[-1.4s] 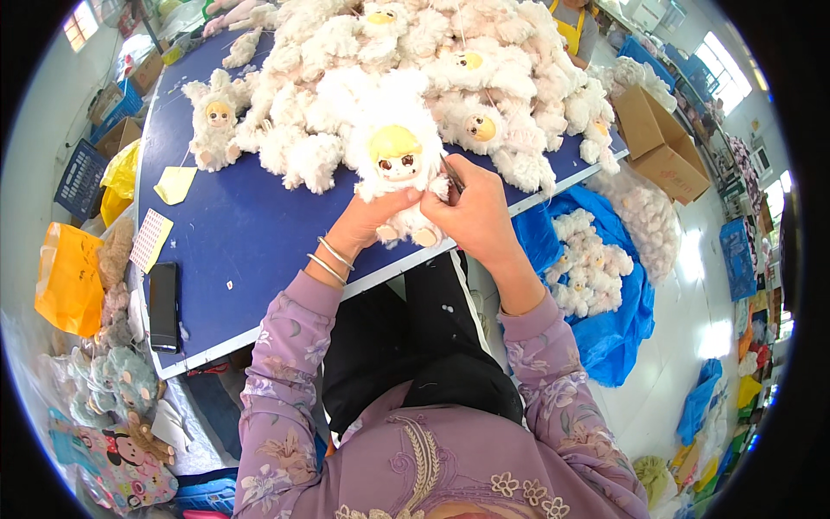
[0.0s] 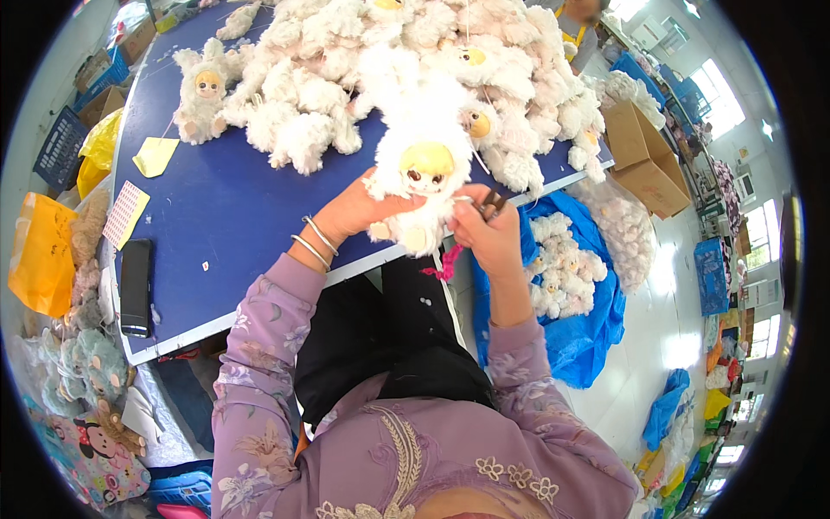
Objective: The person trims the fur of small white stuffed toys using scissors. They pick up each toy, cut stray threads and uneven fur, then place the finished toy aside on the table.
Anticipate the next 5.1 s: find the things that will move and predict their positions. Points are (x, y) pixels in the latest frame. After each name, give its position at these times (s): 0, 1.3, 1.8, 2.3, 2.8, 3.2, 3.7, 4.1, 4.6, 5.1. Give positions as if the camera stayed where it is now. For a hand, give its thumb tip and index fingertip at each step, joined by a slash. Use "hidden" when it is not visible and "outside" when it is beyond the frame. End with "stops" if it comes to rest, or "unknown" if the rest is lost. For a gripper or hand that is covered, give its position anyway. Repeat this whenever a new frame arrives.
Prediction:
white plush bunny doll: (423, 158) (411, 158) (404, 152) (351, 134) (324, 161) (302, 186) (310, 179) (324, 229) (481, 250) (445, 246)
thread snips with pink cord: (489, 208) (452, 182) (443, 186) hidden hidden hidden hidden (453, 174) stops
wooden-handled awl: hidden hidden hidden (135, 373) (135, 373) (127, 366) (141, 354) (511, 260) (531, 296) (513, 300)
left hand: (423, 201)/(429, 175) (413, 196)/(419, 169) (409, 192)/(413, 165) (385, 178)/(382, 146) (337, 224)/(323, 199) (298, 249)/(289, 228) (307, 234)/(302, 213) (344, 273)/(365, 250) (496, 299)/(501, 267) (423, 286)/(466, 273)
right hand: (457, 205)/(451, 198) (436, 196)/(452, 194) (425, 200)/(428, 189) (453, 160)/(457, 140) (147, 330)/(135, 334) (141, 370)/(137, 369) (150, 360)/(141, 351) (523, 257)/(507, 261) (516, 299)/(522, 286) (527, 311)/(517, 302)

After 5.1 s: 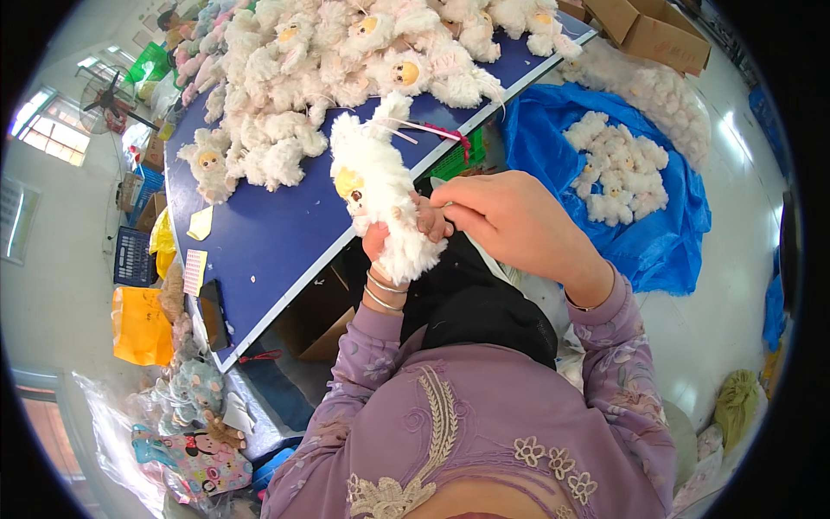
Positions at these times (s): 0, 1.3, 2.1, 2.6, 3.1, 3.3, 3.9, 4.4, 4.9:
white plush bunny doll: (376, 188) (372, 180) (373, 164) (355, 185) (354, 248) (351, 265) (390, 260) (349, 173) (345, 170)
wooden-handled awl: (441, 206) (441, 192) (465, 201) (443, 209) (405, 196) (379, 204) (390, 191) (398, 181) (423, 191)
left hand: (369, 227)/(415, 203) (398, 199)/(410, 176) (407, 185)/(408, 158) (390, 201)/(381, 174) (373, 208)/(344, 188) (373, 216)/(340, 195) (370, 220)/(359, 216) (377, 203)/(374, 179) (373, 191)/(376, 170)
right hand: (455, 212)/(445, 208) (453, 193)/(449, 192) (441, 175)/(436, 181) (419, 183)/(409, 177) (401, 195)/(395, 193) (386, 200)/(387, 198) (390, 201)/(384, 207) (399, 177)/(407, 174) (397, 171)/(404, 174)

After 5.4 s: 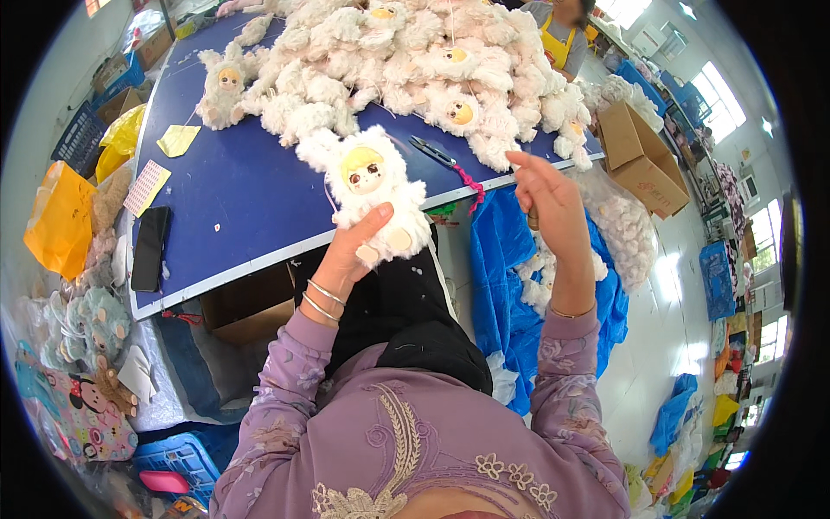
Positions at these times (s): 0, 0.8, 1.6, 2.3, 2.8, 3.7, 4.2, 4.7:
white plush bunny doll: (370, 182) (384, 191) (400, 213) (342, 177) (355, 147) (338, 148) (343, 153) (332, 153)
wooden-handled awl: (533, 215) hidden (463, 241) (469, 215) (155, 335) (135, 332) (136, 345) (138, 345)
left hand: (385, 208)/(391, 186) (404, 235)/(402, 196) (410, 262)/(420, 214) (364, 197)/(369, 175) (381, 175)/(380, 166) (347, 214)/(354, 204) (365, 190)/(372, 182) (364, 182)/(369, 170)
right hand: (525, 177)/(508, 166) (452, 224)/(446, 221) (447, 258)/(438, 255) (441, 191)/(440, 200) (157, 341)/(151, 333) (146, 338)/(140, 336) (140, 345)/(124, 339) (385, 127)/(379, 120)

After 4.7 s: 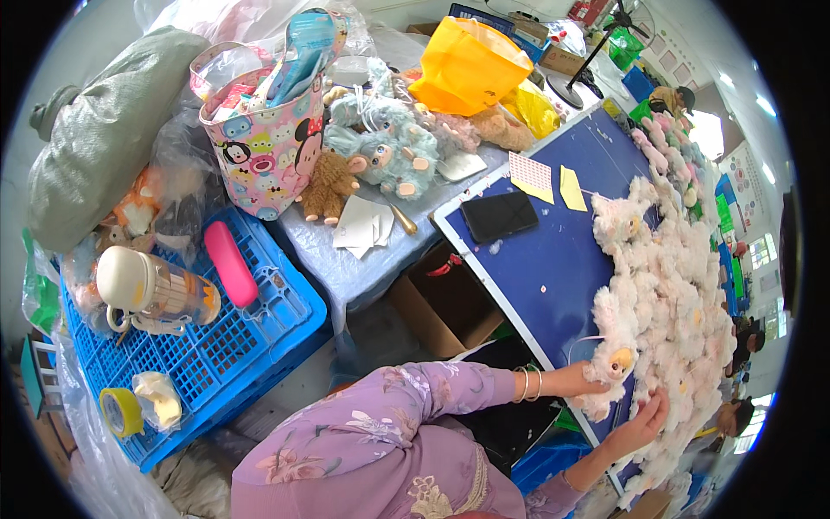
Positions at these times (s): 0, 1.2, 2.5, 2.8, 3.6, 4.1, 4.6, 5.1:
white plush bunny doll: (615, 357) (629, 418) (613, 404) (584, 442) hidden hidden hidden hidden
thread snips with pink cord: (616, 422) (616, 422) (616, 422) (616, 422) (618, 403) (619, 429) (635, 438) (625, 450)
white plush bunny doll: (625, 314) (625, 314) (625, 314) (625, 314) (628, 303) (606, 288) (631, 411) (619, 391)
left hand: (605, 392)/(608, 386) (613, 407)/(616, 403) (593, 432)/(599, 423) (553, 459)/(559, 451) (609, 327)/(626, 312) (602, 292)/(605, 272) (588, 428)/(606, 399) (600, 412)/(603, 402)
right hand: (649, 395)/(650, 387) (608, 438)/(610, 438) (592, 443)/(596, 438) (586, 451)/(595, 434) (600, 403)/(613, 403) (605, 424)/(599, 425) (617, 419)/(631, 408) (614, 434)/(611, 426)

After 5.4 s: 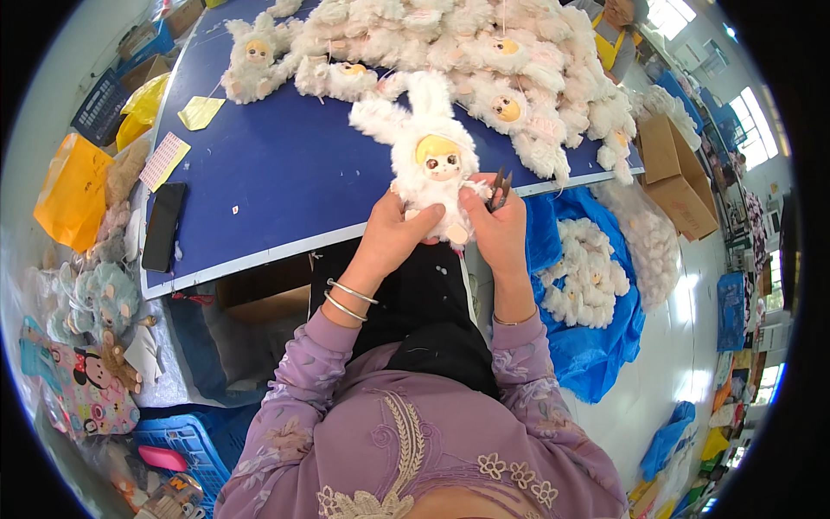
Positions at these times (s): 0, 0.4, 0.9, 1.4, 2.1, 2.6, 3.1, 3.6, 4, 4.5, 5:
thread snips with pink cord: (499, 191) (503, 183) (522, 153) (515, 176) (497, 181) (469, 158) (490, 131) (468, 148) (458, 153) (461, 155) (490, 148)
white plush bunny doll: (434, 158) (439, 156) (451, 164) (478, 178) (459, 184) (435, 184) (415, 174) (413, 165) (421, 182) (426, 193) (426, 183)
left hand: (437, 205)/(431, 185) (436, 203)/(426, 184) (434, 210)/(424, 189) (452, 235)/(432, 212) (456, 228)/(444, 175) (426, 161)/(421, 152) (407, 136)/(412, 142) (399, 129)/(408, 133) (414, 136)/(423, 145) (420, 139)/(430, 148) (429, 128)/(437, 139)
right hand: (461, 193)/(465, 186) (470, 185)/(467, 181) (499, 160)/(485, 155) (459, 196)/(478, 156) (474, 173)/(475, 157) (448, 163)/(451, 161) (452, 144)/(445, 146) (463, 151)/(471, 152) (457, 165)/(481, 169) (460, 170)/(482, 171) (459, 148)/(470, 140)

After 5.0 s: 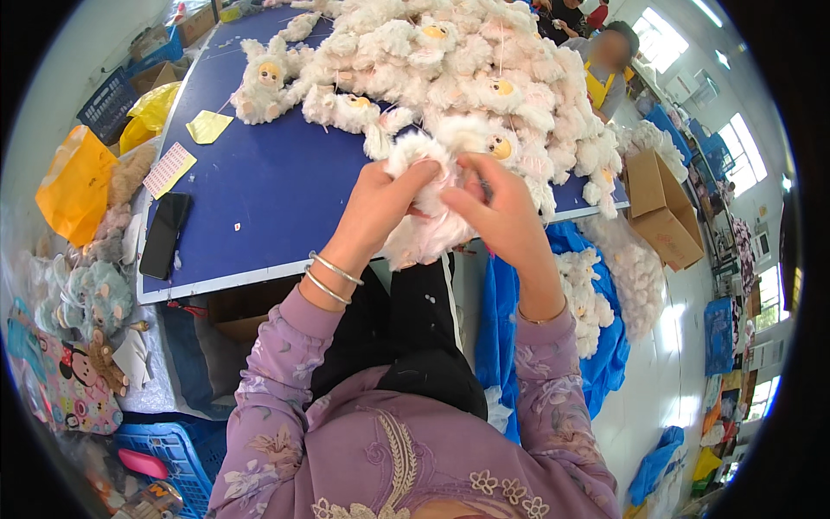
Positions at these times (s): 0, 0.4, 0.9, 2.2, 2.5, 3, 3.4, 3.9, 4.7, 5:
thread snips with pink cord: (482, 186) (480, 166) (477, 165) (472, 183) (488, 180) (502, 176) (473, 211) (463, 204) (550, 212) (545, 204)
white plush bunny doll: (428, 214) (431, 216) (424, 208) (429, 211) (433, 212) (439, 213) (436, 214) (437, 218) (443, 222) (459, 246)
left hand: (429, 164)/(435, 175) (403, 159)/(421, 175) (420, 157)/(424, 167) (413, 147)/(420, 171) (414, 147)/(420, 171) (418, 151)/(426, 172) (415, 152)/(420, 169) (423, 154)/(426, 168) (410, 150)/(421, 163) (441, 170)/(449, 170)
right hand: (455, 185)/(465, 177) (453, 171)/(451, 184) (448, 173)/(449, 180) (443, 189)/(455, 180) (457, 184)/(463, 185) (478, 185)/(474, 195) (465, 217)/(476, 216) (459, 217)/(477, 214) (555, 198)/(534, 189) (490, 211)/(497, 191)

